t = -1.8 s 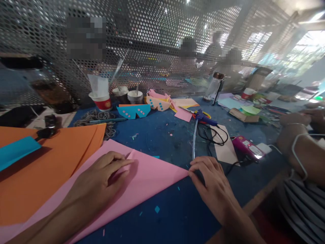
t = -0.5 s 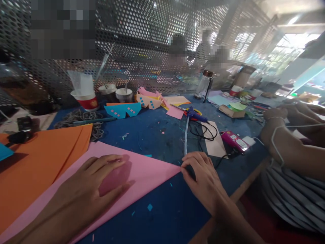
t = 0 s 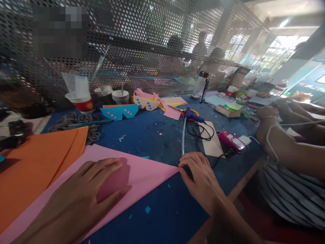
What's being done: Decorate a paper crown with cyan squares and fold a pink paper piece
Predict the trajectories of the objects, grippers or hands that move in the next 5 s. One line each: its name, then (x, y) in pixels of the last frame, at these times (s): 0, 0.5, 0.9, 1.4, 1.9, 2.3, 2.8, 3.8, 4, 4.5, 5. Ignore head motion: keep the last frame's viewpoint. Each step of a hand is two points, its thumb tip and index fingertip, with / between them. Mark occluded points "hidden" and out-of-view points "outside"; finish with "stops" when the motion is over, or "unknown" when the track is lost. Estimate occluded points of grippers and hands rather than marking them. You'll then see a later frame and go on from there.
left hand: (126, 187)/(123, 161) (126, 187)/(123, 162) (127, 187)/(124, 164) (127, 187)/(126, 164) (130, 192)/(125, 163) (129, 192)/(124, 162) (128, 192)/(124, 162) (129, 198)/(127, 166) (130, 199)/(126, 166) (130, 198)/(127, 166) (129, 197)/(126, 163)

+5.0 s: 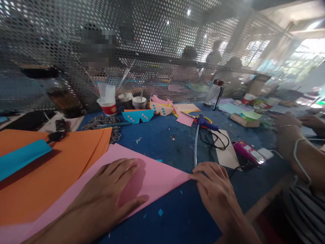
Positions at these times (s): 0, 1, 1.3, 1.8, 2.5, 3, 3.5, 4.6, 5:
folded pink paper sheet: (125, 188) (125, 189) (124, 189) (124, 189) (124, 189) (123, 189) (122, 190) (120, 193) (120, 193)
left hand: (142, 197)/(142, 164) (145, 198)/(145, 168) (144, 201)/(145, 170) (140, 197)/(149, 175) stops
right hand: (202, 175)/(190, 178) (202, 175)/(190, 178) (202, 175)/(190, 178) (201, 175)/(190, 179) (203, 176)/(189, 178) (197, 179)/(187, 181) (202, 181)/(189, 179) (196, 190)/(181, 180) (145, 230)/(145, 203)

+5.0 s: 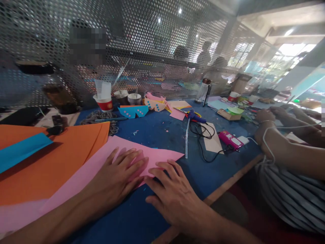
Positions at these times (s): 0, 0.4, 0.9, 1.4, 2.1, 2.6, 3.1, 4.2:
left hand: (141, 176)/(147, 160) (141, 177)/(148, 160) (143, 181)/(147, 161) (143, 181)/(147, 160) (142, 182)/(147, 160) (141, 183)/(147, 160) (143, 182)/(147, 159) (131, 193)/(143, 161)
right hand: (145, 199)/(144, 181) (146, 201)/(143, 185) (152, 194)/(148, 183) (162, 186)/(157, 177) (180, 170)/(173, 166) (189, 164)/(181, 160) (180, 178)/(170, 172) (156, 192)/(145, 183)

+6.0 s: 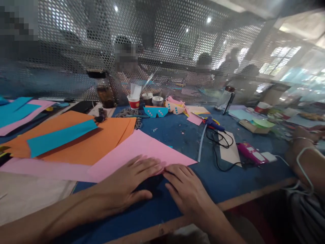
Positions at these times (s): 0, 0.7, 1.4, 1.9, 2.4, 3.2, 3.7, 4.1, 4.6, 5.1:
folded pink paper sheet: (138, 159) (139, 161) (137, 160) (136, 158) (135, 159) (136, 160) (137, 160) (138, 158) (133, 160) (132, 154)
left hand: (151, 198)/(165, 168) (149, 199)/(162, 174) (152, 200)/(163, 177) (151, 196)/(159, 177) (150, 194)/(155, 177) (123, 198)/(135, 180) (107, 192)/(122, 180) (112, 185)/(124, 169) (107, 162)/(107, 150) (105, 158)/(107, 150)
right hand: (168, 183)/(161, 175) (158, 200)/(166, 199) (166, 186)/(157, 175) (170, 183)/(164, 177) (187, 176)/(178, 171) (201, 169)/(196, 170) (203, 168)/(198, 170) (180, 180)/(175, 171) (168, 176)/(166, 165) (166, 161)/(165, 151)

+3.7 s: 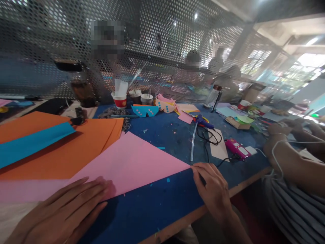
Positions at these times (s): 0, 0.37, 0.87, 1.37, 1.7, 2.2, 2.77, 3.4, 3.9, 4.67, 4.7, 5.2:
folded pink paper sheet: (127, 166) (128, 164) (122, 166) (121, 159) (128, 162) (147, 143) (145, 124) (149, 164) (148, 164) (147, 163) (147, 163) (147, 160)
left hand: (92, 207)/(110, 191) (98, 198)/(112, 177) (90, 173)/(89, 159) (86, 170)/(89, 159) (102, 173)/(102, 156) (103, 148)/(101, 134) (115, 132)/(104, 108) (113, 174)/(129, 170) (117, 178)/(132, 170) (117, 179)/(130, 167) (117, 180)/(131, 167) (113, 179)/(130, 166)
right hand: (197, 168)/(191, 169) (174, 182)/(169, 174) (162, 179)/(159, 168) (159, 163)/(157, 153) (115, 233)/(135, 184) (170, 149)/(168, 150) (173, 143)/(170, 138) (182, 173)/(171, 166) (183, 170)/(174, 166) (185, 167)/(176, 163) (185, 167)/(176, 163) (186, 165)/(177, 162)

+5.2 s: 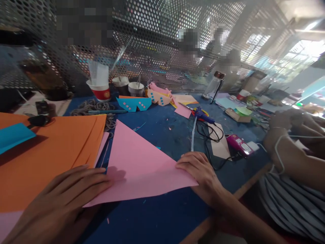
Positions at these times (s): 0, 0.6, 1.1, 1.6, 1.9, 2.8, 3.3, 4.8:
folded pink paper sheet: (138, 168) (138, 159) (139, 156) (140, 155) (140, 155) (140, 153) (142, 156) (141, 156)
left hand: (95, 196)/(116, 179) (103, 190)/(109, 182) (108, 183)/(112, 173) (110, 178)/(107, 177) (111, 177)/(105, 180) (107, 171)/(103, 165) unknown
right hand: (186, 170)/(176, 168) (182, 166)/(177, 165) (177, 162)/(180, 164) (178, 160)/(181, 165) stops

